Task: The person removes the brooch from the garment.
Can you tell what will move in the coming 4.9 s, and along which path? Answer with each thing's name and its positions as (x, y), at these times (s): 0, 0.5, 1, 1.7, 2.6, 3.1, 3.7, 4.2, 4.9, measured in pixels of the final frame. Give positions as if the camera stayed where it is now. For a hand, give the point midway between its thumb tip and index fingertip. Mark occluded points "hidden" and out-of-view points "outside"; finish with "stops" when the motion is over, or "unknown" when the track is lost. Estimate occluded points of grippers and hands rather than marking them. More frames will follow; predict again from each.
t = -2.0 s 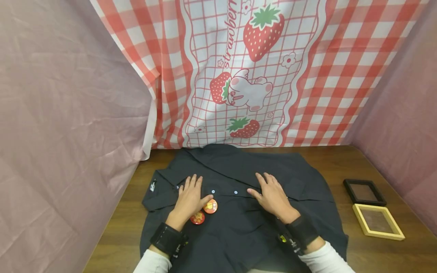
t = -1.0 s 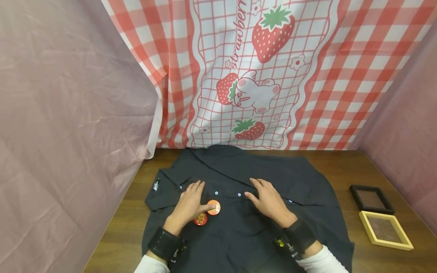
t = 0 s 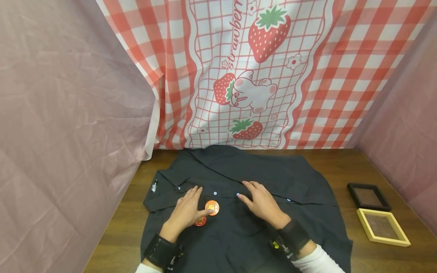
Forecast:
right hand: (244, 188) (242, 189) (239, 191) (236, 192) (232, 192) (228, 195) (224, 200) (222, 201) (218, 204)

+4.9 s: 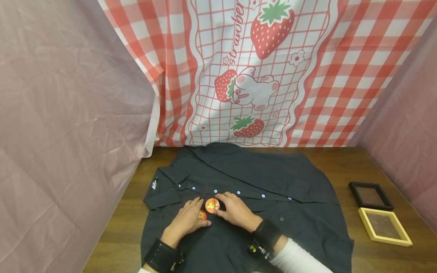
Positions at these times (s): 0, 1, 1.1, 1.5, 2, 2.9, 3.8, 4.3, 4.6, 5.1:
round orange pin badge: (212, 206) (212, 206) (212, 206) (212, 206) (212, 205) (213, 205) (217, 205) (219, 204) stops

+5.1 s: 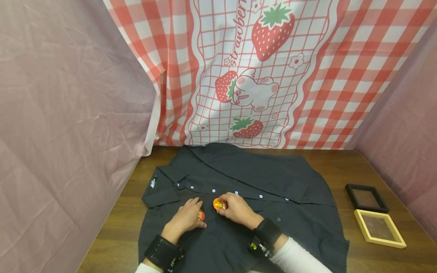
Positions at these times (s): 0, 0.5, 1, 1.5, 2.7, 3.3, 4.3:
left hand: (208, 213) (209, 211) (211, 208) (216, 203) stops

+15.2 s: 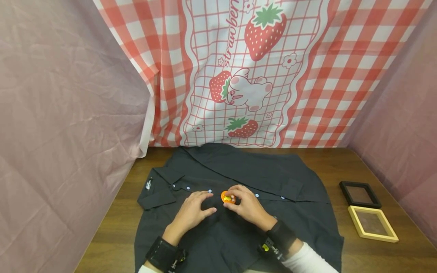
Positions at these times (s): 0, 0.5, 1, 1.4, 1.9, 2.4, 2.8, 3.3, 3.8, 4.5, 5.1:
round orange pin badge: (228, 198) (233, 197) (236, 196) (239, 195) (245, 193) (251, 193) (253, 192) (259, 191) (266, 187) (275, 182) (284, 179)
right hand: (228, 199) (233, 200) (236, 198) (238, 197) (245, 195) (250, 194) (252, 193) (258, 193) (265, 189) (275, 184) (285, 182)

